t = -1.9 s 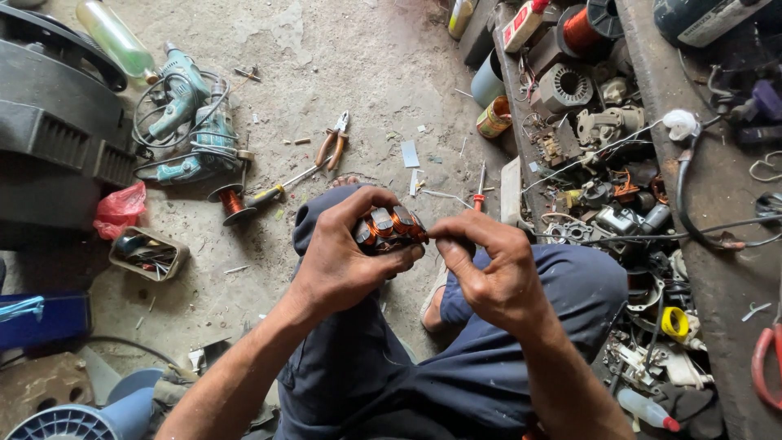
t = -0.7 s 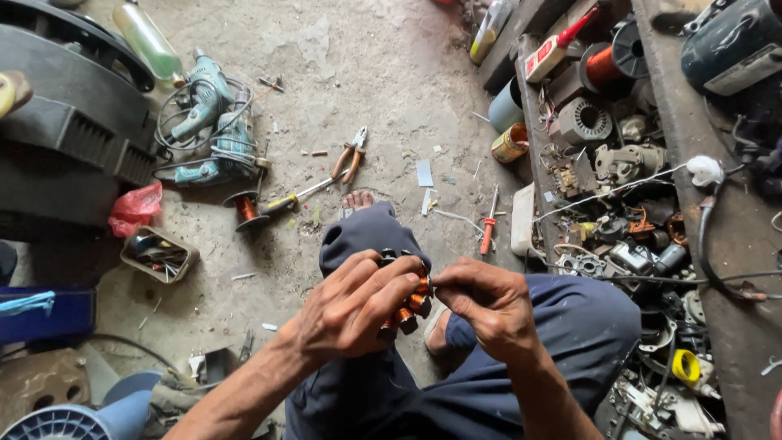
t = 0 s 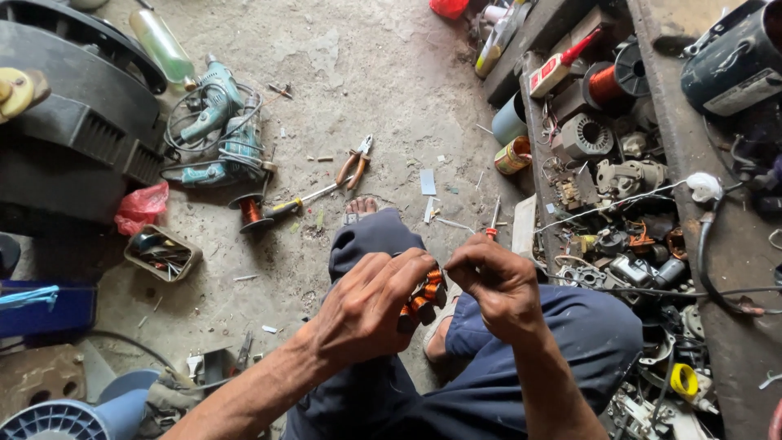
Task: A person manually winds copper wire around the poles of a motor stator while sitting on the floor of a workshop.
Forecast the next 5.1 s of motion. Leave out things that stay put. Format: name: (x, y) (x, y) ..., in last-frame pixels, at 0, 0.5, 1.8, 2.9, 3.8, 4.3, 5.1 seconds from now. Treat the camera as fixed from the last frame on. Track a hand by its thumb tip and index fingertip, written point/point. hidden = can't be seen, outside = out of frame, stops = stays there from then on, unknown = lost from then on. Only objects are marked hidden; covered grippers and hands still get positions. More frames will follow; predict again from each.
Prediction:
motor stator with copper wire windings: (415, 291) (393, 266) (391, 279) (399, 298) (382, 257) (388, 291) (393, 296)
left hand: (421, 299)/(426, 258) (419, 276)/(400, 229) (401, 274)/(411, 246) (422, 326)/(419, 269) (411, 283)/(394, 235) (401, 296)/(412, 257) (416, 321)/(413, 273)
right hand: (454, 276)/(449, 271) (442, 285)/(431, 266) (437, 288)/(426, 280) (436, 274)/(434, 284) (439, 301)/(424, 284) (431, 302)/(423, 299) (424, 282)/(422, 285)

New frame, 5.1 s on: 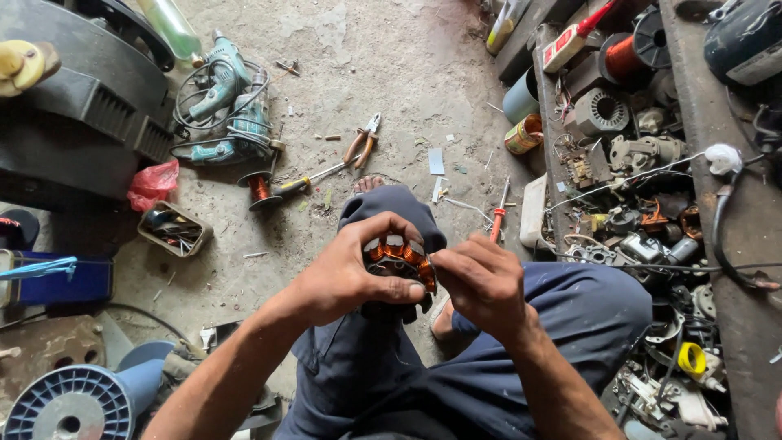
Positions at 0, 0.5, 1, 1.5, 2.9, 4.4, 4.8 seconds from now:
motor stator with copper wire windings: (398, 271) (395, 251) (390, 235) (382, 260) (394, 275) (403, 280) (395, 245)
left hand: (421, 296)/(419, 249) (433, 276)/(416, 220) (425, 255)/(402, 214) (401, 271)/(392, 234) (419, 278)/(414, 247) (432, 309)/(425, 248) (421, 259)/(409, 198)
right hand: (430, 257)/(428, 260) (443, 256)/(433, 253) (438, 259)/(423, 254) (432, 288)/(429, 278) (425, 273)/(426, 272) (433, 254)/(433, 260) (439, 254)/(427, 248)

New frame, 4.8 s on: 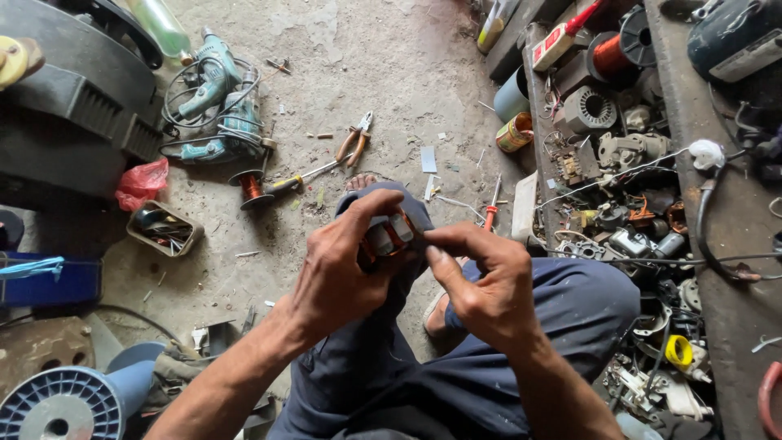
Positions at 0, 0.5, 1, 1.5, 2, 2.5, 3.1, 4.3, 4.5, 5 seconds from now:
motor stator with copper wire windings: (387, 238) (380, 234) (368, 226) (369, 229) (362, 224) (354, 241) (379, 265) (395, 249) (400, 240) (385, 220)
left hand: (414, 253)/(401, 192) (408, 239)/(394, 203) (403, 240)/(380, 201) (405, 254)/(382, 203) (397, 240)/(373, 198) (387, 243)/(366, 210) (387, 270)/(397, 236) (418, 274)/(416, 229) (424, 268)/(419, 200) (412, 241)/(407, 180)
right hand: (431, 247)/(419, 241) (428, 244)/(413, 235) (413, 246)/(401, 238) (412, 241)/(403, 234) (406, 245)/(395, 237) (408, 263)/(401, 255) (410, 263)/(413, 269) (431, 223)/(422, 224) (436, 212)/(430, 217) (428, 219)/(416, 214)

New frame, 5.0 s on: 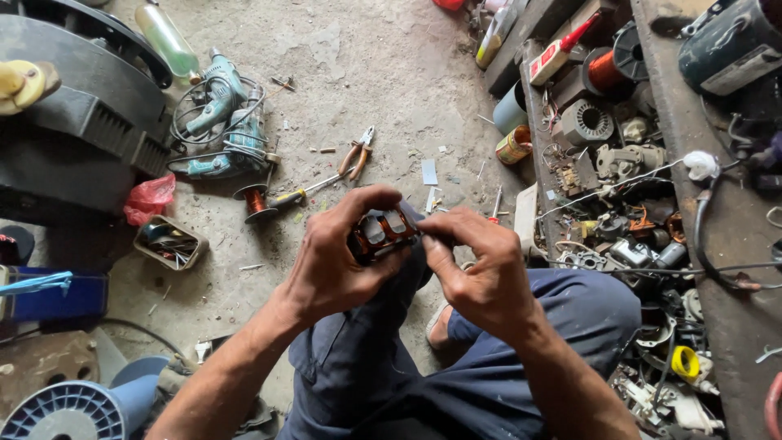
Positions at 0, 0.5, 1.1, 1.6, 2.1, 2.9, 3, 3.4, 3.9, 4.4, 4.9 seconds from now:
motor stator with copper wire windings: (382, 233) (378, 230) (369, 231) (366, 233) (365, 242) (385, 261) (384, 263) (384, 266) (376, 268) (380, 269) (378, 236)
left hand: (410, 254)/(404, 195) (407, 243)/(396, 195) (412, 254)/(386, 204) (403, 240)/(371, 218) (394, 232)/(379, 218) (407, 256)/(404, 237) (411, 260)/(407, 241) (409, 266)/(404, 244) (401, 273)/(397, 249) (403, 298)/(397, 234) (407, 259)/(398, 209)
right hand: (425, 232)/(413, 228) (421, 240)/(405, 233) (410, 246)/(401, 241) (406, 250)/(397, 245) (410, 262)/(407, 238) (419, 252)/(422, 258) (419, 256)/(423, 261) (414, 265)/(422, 272) (414, 264)/(415, 265) (411, 245)/(408, 248) (420, 234)/(405, 230)

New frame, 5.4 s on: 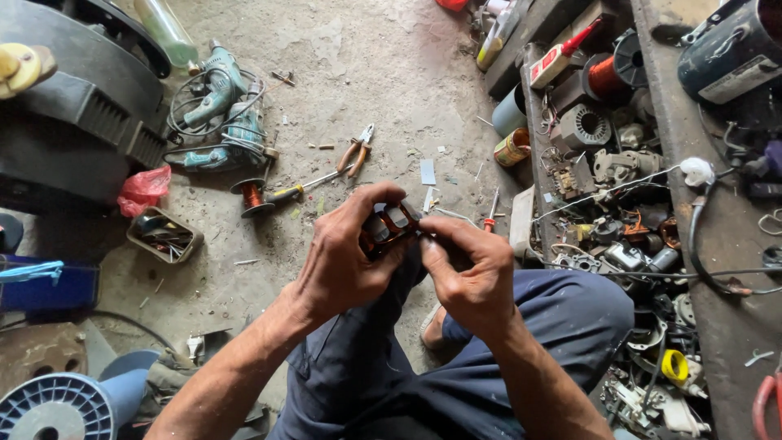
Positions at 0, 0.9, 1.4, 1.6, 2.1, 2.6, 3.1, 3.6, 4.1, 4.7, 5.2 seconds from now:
motor stator with copper wire windings: (387, 229) (364, 234) (359, 248) (372, 263) (373, 281) (371, 281) (368, 286) (380, 270) (376, 247) (375, 245) (362, 249)
left hand: (413, 243)/(403, 193) (399, 235)/(374, 206) (392, 241)/(365, 223) (390, 255)/(374, 234) (392, 274)/(387, 245) (392, 281)/(387, 249) (392, 299)/(385, 261) (405, 296)/(388, 244) (393, 258)/(386, 216) (401, 256)/(385, 213) (390, 258)/(360, 225)
right hand: (426, 240)/(418, 229) (402, 244)/(391, 238) (405, 260)/(399, 249) (408, 255)/(408, 252) (408, 270)/(409, 274) (404, 271)/(407, 276) (401, 261)/(398, 263) (411, 245)/(408, 247) (408, 249)/(399, 242) (406, 257)/(396, 253) (405, 273)/(395, 252)

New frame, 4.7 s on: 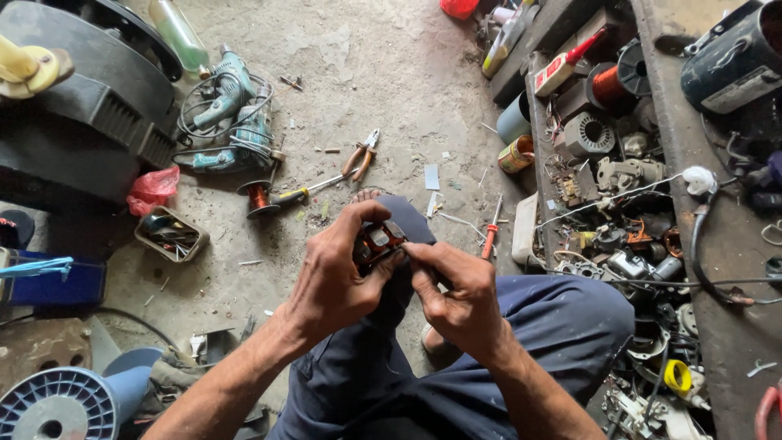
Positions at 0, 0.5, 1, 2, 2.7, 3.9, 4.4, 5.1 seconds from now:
motor stator with copper wire windings: (379, 244) (367, 248) (359, 238) (373, 275) (369, 279) (379, 252) (375, 249) (360, 245)
left hand: (405, 256)/(389, 214) (394, 257)/(365, 225) (392, 237)/(366, 220) (386, 267)/(389, 246) (388, 280)/(388, 252) (394, 265)/(394, 218) (398, 261)/(391, 208) (392, 252)/(373, 215)
right hand: (410, 257)/(399, 252) (408, 273)/(399, 251) (402, 251)/(391, 246) (407, 270)/(409, 275) (400, 269)/(401, 275) (415, 253)/(403, 247) (409, 255)/(400, 250) (403, 255)/(393, 250)

